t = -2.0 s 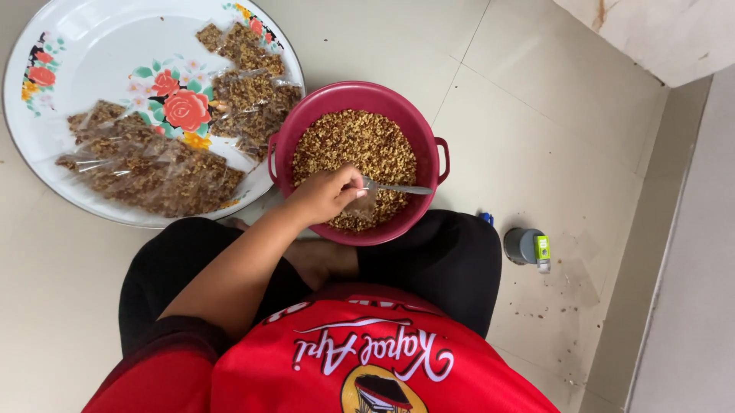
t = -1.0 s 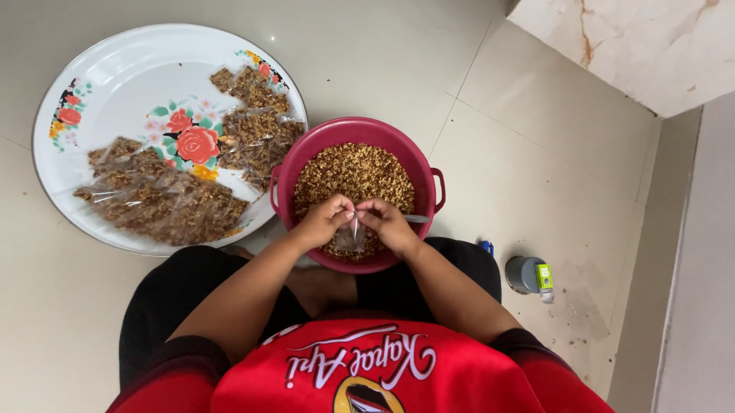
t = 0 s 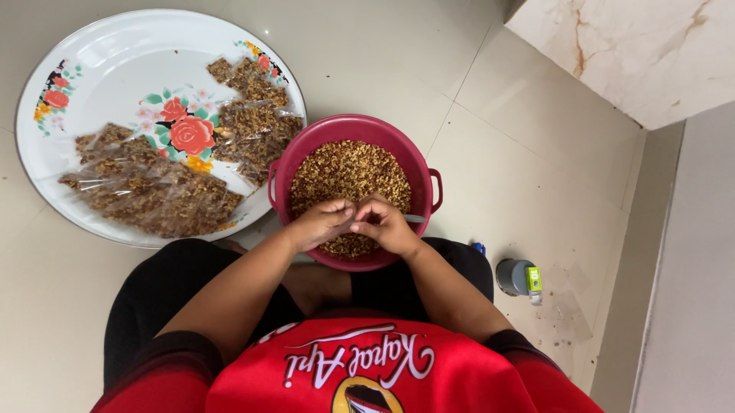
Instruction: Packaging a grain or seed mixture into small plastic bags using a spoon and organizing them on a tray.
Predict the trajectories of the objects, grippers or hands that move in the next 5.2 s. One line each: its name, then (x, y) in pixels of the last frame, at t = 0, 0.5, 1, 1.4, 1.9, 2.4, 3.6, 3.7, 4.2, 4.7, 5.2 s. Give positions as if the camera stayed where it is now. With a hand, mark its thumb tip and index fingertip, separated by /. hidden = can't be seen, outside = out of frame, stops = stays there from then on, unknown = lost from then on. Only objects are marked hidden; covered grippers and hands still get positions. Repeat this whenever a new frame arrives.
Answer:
metal spoon: (407, 218) (407, 218) (407, 218) (369, 214) (368, 205) (348, 185) (396, 180) (397, 180) (380, 184) (384, 174) (364, 204)
small clear plastic bag: (350, 223) (352, 219) (343, 217) (322, 190) (312, 177) (308, 174) (329, 193) (333, 196) (333, 198) (333, 193) (331, 187)
left hand: (354, 208)/(355, 213) (353, 228)/(360, 213) (353, 240)/(355, 206) (335, 207)/(330, 177) (328, 186)/(314, 164) (324, 183)/(309, 159) (337, 211)/(332, 177) (338, 215)/(335, 179) (338, 215)/(337, 179) (340, 214)/(333, 187) (334, 207)/(330, 173)
right hand: (349, 228)/(355, 220) (357, 225)/(359, 220) (350, 219)/(349, 218) (396, 204)/(402, 196) (401, 213)/(400, 203) (370, 180)/(378, 164) (434, 170)/(441, 162) (436, 168)/(444, 160) (419, 169)/(426, 159) (426, 169)/(430, 164) (391, 192)/(391, 191)

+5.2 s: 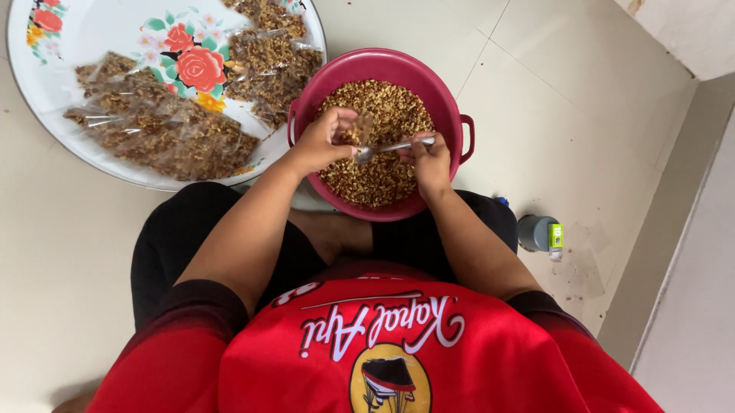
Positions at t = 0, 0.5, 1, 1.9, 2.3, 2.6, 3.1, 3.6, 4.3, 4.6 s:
metal spoon: (394, 147) (429, 129) (431, 119) (432, 163) stops
small clear plastic bag: (354, 130) (362, 137) (365, 139) (377, 146) (373, 158) (367, 166) (370, 155) stops
left hand: (357, 152)/(353, 113) (358, 159)/(358, 119) (361, 161)/(359, 123) (370, 155)/(372, 142) (368, 159)/(372, 154) (367, 162)/(364, 164) (377, 168)/(376, 156) (375, 167)/(374, 153) (375, 168)/(370, 159) (375, 167)/(375, 153)
right hand: (417, 137)/(417, 137) (461, 125)/(466, 121) (465, 113)/(471, 108) (394, 151)/(406, 141) (366, 157)/(373, 161) (375, 157)/(373, 162) (382, 151)/(380, 148) stops

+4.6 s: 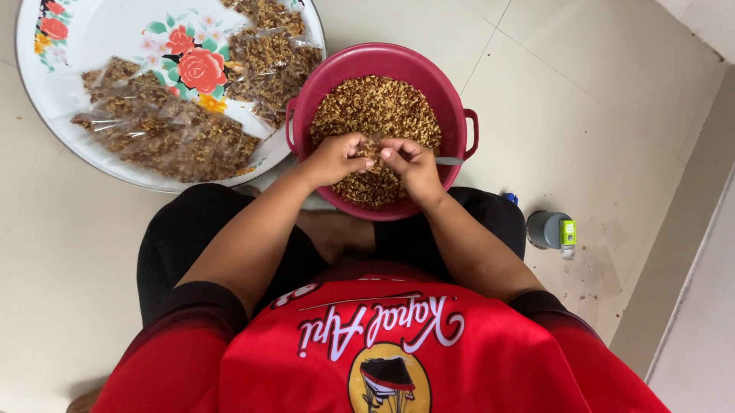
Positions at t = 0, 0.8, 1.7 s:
small clear plastic bag: (370, 151) (377, 164) (298, 101)
left hand: (374, 165)/(375, 150) (379, 162)/(378, 158) (284, 96)/(290, 101)
right hand: (380, 148)/(379, 144) (367, 172)/(368, 152) (373, 167)/(376, 170)

